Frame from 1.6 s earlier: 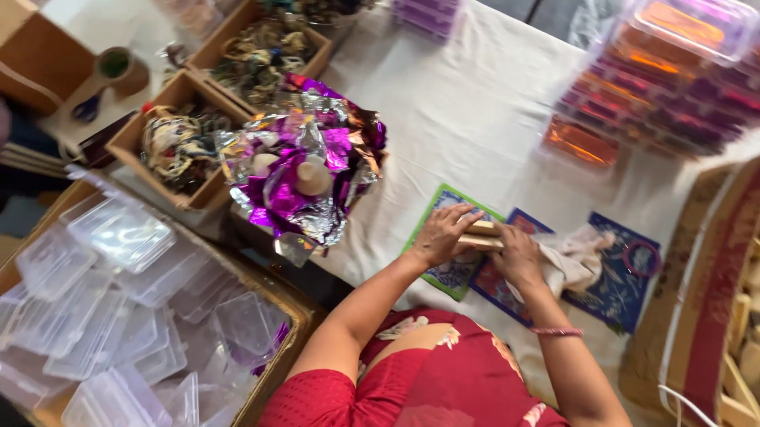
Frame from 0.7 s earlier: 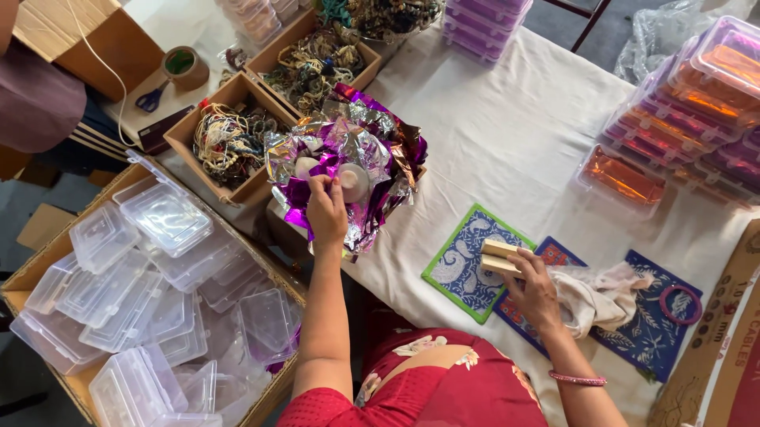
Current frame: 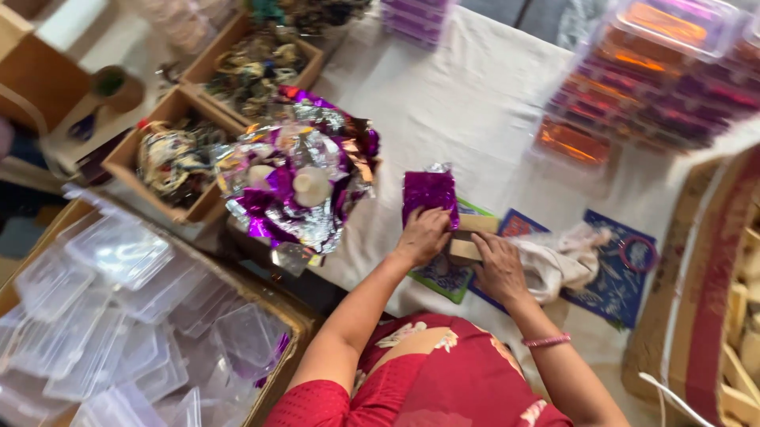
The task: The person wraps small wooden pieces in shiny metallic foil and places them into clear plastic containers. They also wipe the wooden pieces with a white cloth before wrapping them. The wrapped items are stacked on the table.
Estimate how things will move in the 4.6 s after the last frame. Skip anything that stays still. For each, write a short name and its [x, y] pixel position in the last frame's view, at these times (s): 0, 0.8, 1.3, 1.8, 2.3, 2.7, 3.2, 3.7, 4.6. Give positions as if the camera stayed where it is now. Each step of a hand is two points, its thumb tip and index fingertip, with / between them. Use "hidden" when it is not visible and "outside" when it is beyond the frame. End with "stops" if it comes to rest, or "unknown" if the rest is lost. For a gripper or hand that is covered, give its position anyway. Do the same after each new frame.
bunch of pale wooden pieces: [474, 236] [470, 236] [489, 233] [524, 226] [494, 231] [493, 251] [495, 252] [497, 254] hidden
purple and silver foil sheet: [430, 197] [417, 199] [476, 180] [497, 223] [496, 220] [492, 229] [488, 229] [492, 222] [494, 216]
white cloth: [558, 261] [558, 261] [558, 261] [558, 261] [558, 261] [579, 262] stops
left hand: [451, 233]/[450, 219] [429, 217]/[394, 184] [474, 212]/[484, 202] [488, 251]/[493, 248] [491, 278]/[499, 256] [475, 264]/[485, 243] [479, 264]/[489, 244] [477, 258]/[489, 248] [485, 240]/[476, 232]
right hand: [475, 271]/[478, 235] [477, 255]/[488, 228] [485, 254]/[498, 234] [533, 247]/[542, 224] [496, 249]/[505, 227] [524, 262]/[539, 246] [493, 280]/[500, 265] [504, 279]/[506, 270] [497, 258]/[490, 246]

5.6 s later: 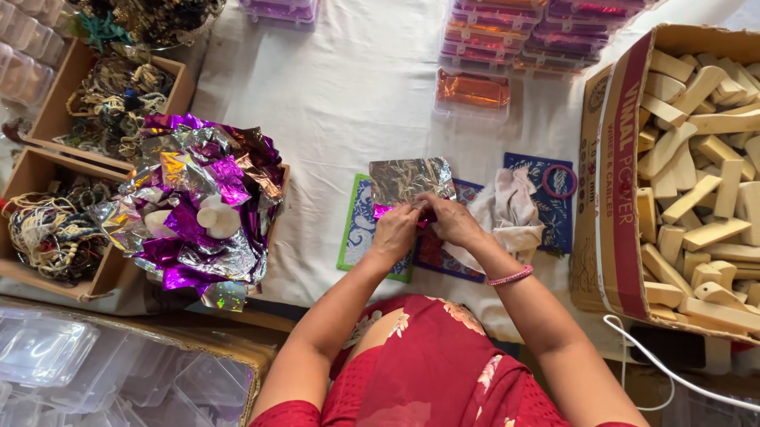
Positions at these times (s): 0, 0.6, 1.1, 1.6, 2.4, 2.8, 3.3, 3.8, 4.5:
left hand: [415, 223]/[423, 206] [413, 230]/[416, 217] [344, 214]/[331, 199] [410, 229]/[407, 210] [411, 223]/[409, 206] [417, 211]/[408, 198] [405, 195]/[404, 195] [408, 209]/[407, 202] [405, 212]/[408, 195]
right hand: [435, 223]/[420, 197] [429, 233]/[425, 212] [430, 234]/[422, 209] [431, 235]/[422, 207] [424, 220]/[414, 202] [424, 216]/[416, 199] [418, 225]/[416, 205] [419, 179]/[415, 155] [428, 213]/[419, 198]

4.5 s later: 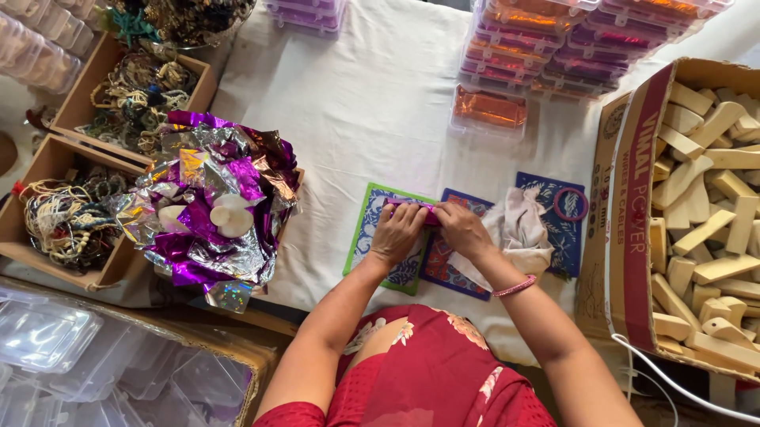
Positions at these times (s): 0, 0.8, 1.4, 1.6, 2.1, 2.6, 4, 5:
purple and silver foil sheet: [427, 212] [440, 223] [437, 219] [438, 218] [432, 222] [432, 226] [436, 179] [436, 174]
clear plastic lidded container: [489, 113] [489, 113] [480, 123] [446, 151] [430, 172] [432, 171] [438, 165] [439, 163]
orange foil-wrapped bundle: [489, 108] [489, 108] [481, 119] [447, 146] [430, 167] [435, 164] [435, 164] [434, 154]
left hand: [419, 223]/[423, 207] [410, 220]/[417, 211] [408, 222]/[412, 214] [409, 222]/[412, 214] [409, 226]/[414, 214] [414, 230]/[413, 218] [421, 164]/[424, 169] [419, 158]/[422, 150]
right hand: [441, 226]/[434, 210] [443, 199]/[449, 181] [480, 151]/[477, 147] [459, 178]/[452, 174] [450, 204]/[448, 197] [411, 195]/[416, 192] [444, 178]/[440, 172] [446, 167]/[441, 156]

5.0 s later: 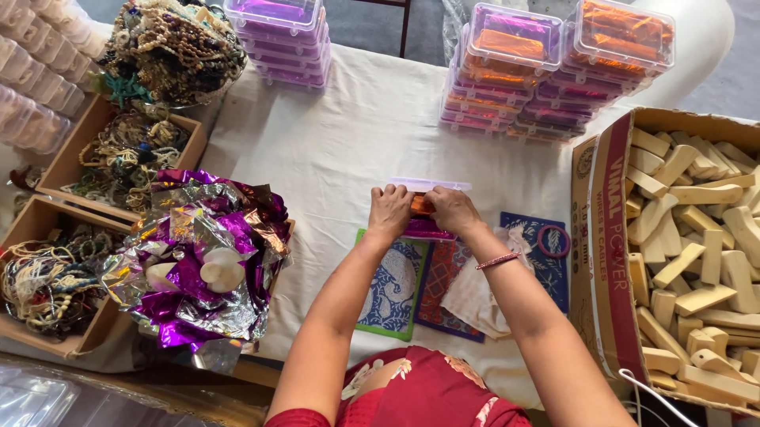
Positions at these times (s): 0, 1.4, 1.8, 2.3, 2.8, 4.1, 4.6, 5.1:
left hand: [406, 206]/[409, 198] [407, 195]/[406, 195] [415, 184]/[405, 170] [410, 244]/[400, 220] [402, 237]/[402, 218] [397, 237]/[397, 220] [401, 239]/[400, 222] [410, 209]/[405, 202]
right hand: [434, 214]/[428, 204] [431, 201]/[430, 198] [440, 192]/[455, 198] [440, 240]/[450, 213] [440, 242]/[448, 217] [441, 237]/[442, 230] [441, 230]/[444, 225] [470, 216]/[474, 202]

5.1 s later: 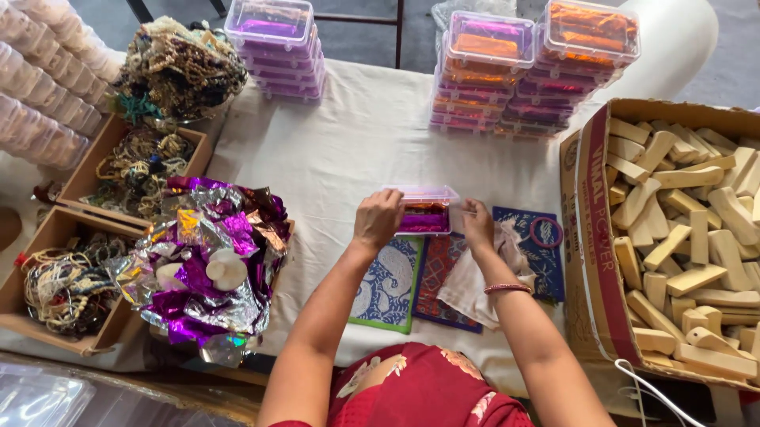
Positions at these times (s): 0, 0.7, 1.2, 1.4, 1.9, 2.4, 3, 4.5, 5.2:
purple and silver foil sheet: [423, 222] [423, 222] [423, 222] [423, 222] [423, 222] [420, 220] [416, 220] [478, 40] [493, 34]
clear plastic lidded container: [425, 211] [420, 205] [420, 205] [420, 207] [420, 207] [419, 205] [416, 205] [493, 33] [494, 26]
orange foil-wrapped bundle: [425, 204] [419, 202] [418, 197] [418, 198] [418, 204] [419, 200] [416, 198] [497, 23] [495, 15]
left hand: [404, 203]/[399, 197] [390, 206]/[387, 199] [400, 206]/[389, 196] [399, 203]/[391, 198] [398, 199]/[387, 197] [402, 215]/[395, 206] [402, 235]/[389, 202] [389, 236]/[377, 220] [380, 241]/[369, 226]
right hand: [465, 212]/[468, 198] [443, 198]/[452, 192] [434, 204]/[443, 190] [435, 203]/[442, 191] [438, 200]/[444, 202] [442, 211]/[446, 209] [450, 225]/[464, 205] [497, 57]/[486, 40] [582, 193]/[592, 187]

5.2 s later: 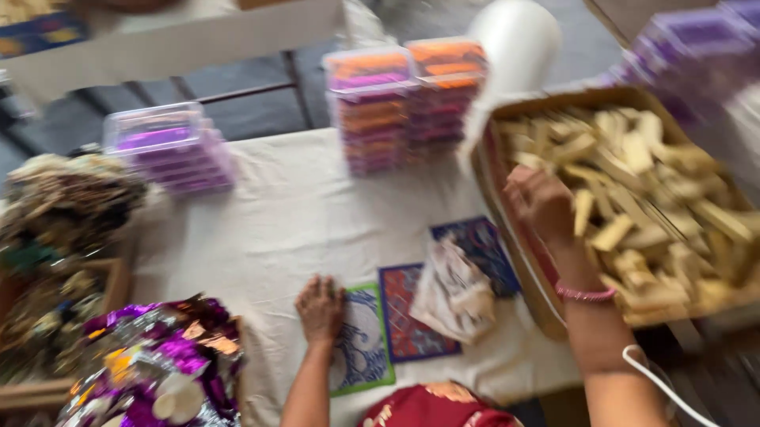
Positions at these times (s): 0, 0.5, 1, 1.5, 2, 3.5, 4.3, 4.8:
white cloth: [452, 291] [452, 291] [452, 291] [452, 291] [452, 291] [452, 291] [462, 283] [391, 289]
pale wooden stick: hidden hidden hidden hidden hidden [577, 199] [369, 300] [382, 286]
left hand: [341, 290]/[327, 277] [364, 285]/[353, 269] [365, 310]/[353, 294] [393, 321]/[384, 305] [411, 321]/[400, 304] [408, 328]/[401, 311] [363, 283]/[368, 280] [385, 279]/[403, 267]
right hand: [506, 196]/[512, 190] [574, 259]/[595, 247] [565, 218]/[597, 198] [572, 214]/[585, 207] [572, 213]/[592, 205] [561, 207]/[582, 197] [447, 295]/[459, 268] [384, 292]/[380, 280]

